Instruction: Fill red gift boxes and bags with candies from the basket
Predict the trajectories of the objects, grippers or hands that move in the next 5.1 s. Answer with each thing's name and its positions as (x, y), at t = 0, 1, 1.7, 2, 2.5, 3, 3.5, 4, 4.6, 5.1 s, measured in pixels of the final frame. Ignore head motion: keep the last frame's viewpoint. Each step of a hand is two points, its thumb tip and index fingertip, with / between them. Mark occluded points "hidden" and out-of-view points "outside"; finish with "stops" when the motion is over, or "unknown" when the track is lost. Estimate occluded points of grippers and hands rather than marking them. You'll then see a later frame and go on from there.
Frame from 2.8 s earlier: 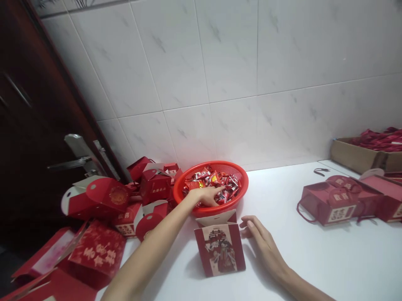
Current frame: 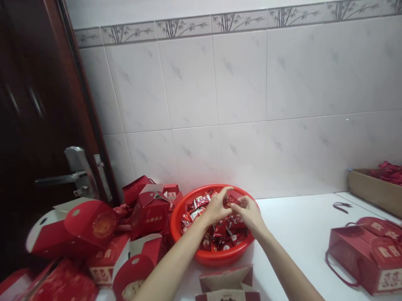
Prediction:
handful of red wrapped candies: (235, 200) (242, 202) (242, 199) stops
left hand: (233, 207)/(235, 189) (227, 192)/(224, 182) (229, 195)/(228, 185) (237, 201)/(233, 196) (225, 194)/(228, 192) unknown

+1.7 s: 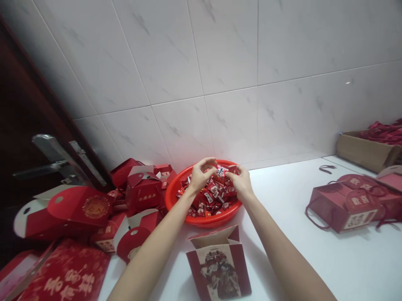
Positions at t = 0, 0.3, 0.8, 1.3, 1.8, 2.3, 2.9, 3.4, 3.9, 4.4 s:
red snack packet with pale pink label: hidden hidden hidden hidden hidden hidden hidden (207, 176) (198, 177) hidden
left hand: (218, 169)/(216, 161) (225, 174)/(222, 170) (214, 169)/(218, 167) unknown
right hand: (225, 172)/(228, 167) (227, 168)/(231, 166) (222, 165)/(223, 167) (231, 162)/(230, 165) stops

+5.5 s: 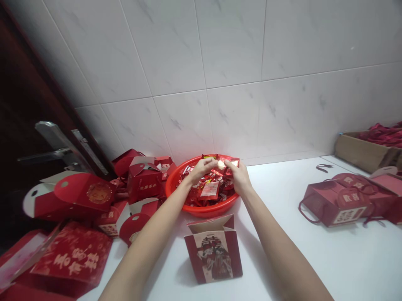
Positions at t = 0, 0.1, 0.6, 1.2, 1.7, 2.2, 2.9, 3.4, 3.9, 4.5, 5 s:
handful of red wrapped candies: (229, 166) (231, 164) (231, 166) (231, 165) (231, 165) (229, 165) (228, 165) (230, 164) (227, 157) (230, 161) (233, 159)
yellow wrapped candy with blue end: hidden hidden hidden hidden (208, 170) (210, 160) (213, 163) (214, 166) (209, 162) (201, 175) hidden
left hand: (220, 162)/(213, 167) (215, 161)/(213, 168) (208, 188)/(212, 185) (203, 185)/(214, 181) (210, 167)/(207, 166) (209, 157)/(206, 155) (208, 160)/(202, 157) (210, 162)/(205, 159) (206, 158)/(202, 156) (204, 177)/(205, 169) (208, 179)/(214, 178)
right hand: (223, 159)/(226, 159) (227, 157)/(229, 158) (226, 158)/(230, 157) (227, 158)/(230, 157) (226, 158)/(229, 157) (224, 158)/(227, 158) (216, 167)/(220, 160) (218, 163)/(223, 160) (217, 157)/(218, 156) (219, 162)/(227, 159) (221, 159)/(229, 158)

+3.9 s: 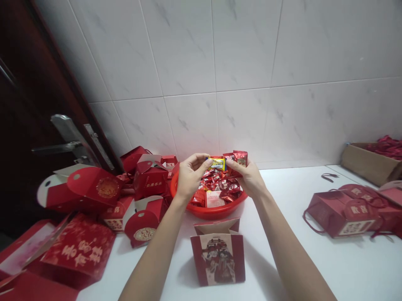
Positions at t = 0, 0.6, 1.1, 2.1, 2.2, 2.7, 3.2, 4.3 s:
handful of red wrapped candies: (236, 161) (238, 164) (240, 162) (239, 163) (239, 163) (244, 163) (240, 167) (242, 167)
yellow wrapped candy with blue end: (217, 164) (207, 177) hidden hidden hidden hidden hidden hidden
left hand: (216, 160)/(211, 158) (209, 178)/(210, 171) (212, 181)/(218, 180) (215, 176)/(222, 170) (211, 179)/(220, 176) (211, 186)/(217, 186) (220, 182)/(219, 179) (221, 159)/(216, 167)
right hand: (227, 159)/(227, 158) (226, 164)/(234, 162) (229, 162)/(236, 161) (229, 162)/(233, 161) (229, 163)/(233, 161) (235, 160)/(241, 160) (231, 166)/(236, 165) (233, 164)/(238, 164)

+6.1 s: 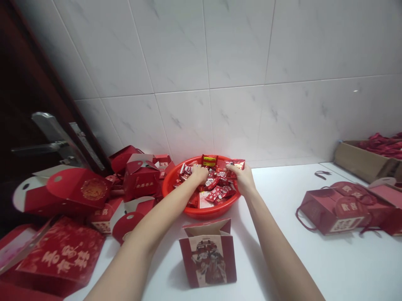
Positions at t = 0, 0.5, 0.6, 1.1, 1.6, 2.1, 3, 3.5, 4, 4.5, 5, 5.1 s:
red gift bag with wedding couple print: (208, 257) (208, 257) (208, 257) (208, 257) (208, 257) (208, 257) (208, 257) (208, 257) (208, 257) (208, 257) (208, 252) (214, 248)
handful of red wrapped candies: (234, 166) (234, 166) (234, 167) (234, 167) (233, 166) (228, 164) (243, 156) (243, 157) (233, 161) (248, 169) (235, 194) (235, 194)
left hand: (209, 183)/(210, 177) (201, 164)/(201, 170) (200, 163)/(201, 169) (211, 178)/(218, 172) (218, 168)/(217, 171) (220, 165)/(216, 166) (219, 188)/(221, 183) (220, 179)/(221, 168) (217, 173)/(216, 166) (199, 219)/(198, 228) (198, 231)/(203, 241) (202, 225)/(208, 231)
right hand: (226, 165)/(231, 164) (226, 164)/(230, 164) (226, 164)/(230, 163) (225, 165)/(230, 164) (225, 166)/(228, 163) (216, 166)/(221, 161) (231, 157)/(236, 154) (232, 158)/(236, 154) (223, 168)/(222, 162) (229, 187)/(231, 169) (222, 218)/(216, 200) (223, 218)/(218, 200)

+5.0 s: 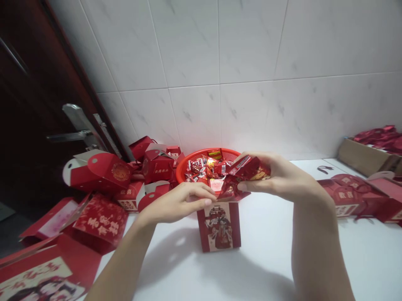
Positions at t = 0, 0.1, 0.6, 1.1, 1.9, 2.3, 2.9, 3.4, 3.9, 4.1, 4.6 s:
red gift bag with wedding couple print: (219, 224) (224, 221) (228, 231) (242, 249) (245, 255) (234, 215) (243, 217) stops
handful of red wrapped candies: (246, 171) (247, 171) (253, 170) (249, 176) (258, 171) (269, 176) (264, 182) (247, 183) (245, 180) (243, 184) hidden
left hand: (213, 203)/(216, 212) (216, 200)/(220, 206) (216, 193)/(225, 201) (221, 209)/(225, 208) (218, 221)/(209, 227) (215, 186)/(224, 186) (242, 220)/(238, 203) (240, 219)/(235, 200) (238, 218)/(236, 197) (239, 219)/(232, 201) (239, 218)/(235, 197)
right hand: (236, 188)/(231, 176) (237, 188)/(232, 177) (244, 186)/(240, 177) (239, 193)/(237, 184) (250, 185)/(245, 177) (258, 193)/(248, 180) (256, 196)/(250, 189) (247, 195)/(246, 194) (241, 190)/(236, 190) (244, 197)/(239, 192) (242, 200)/(228, 176)

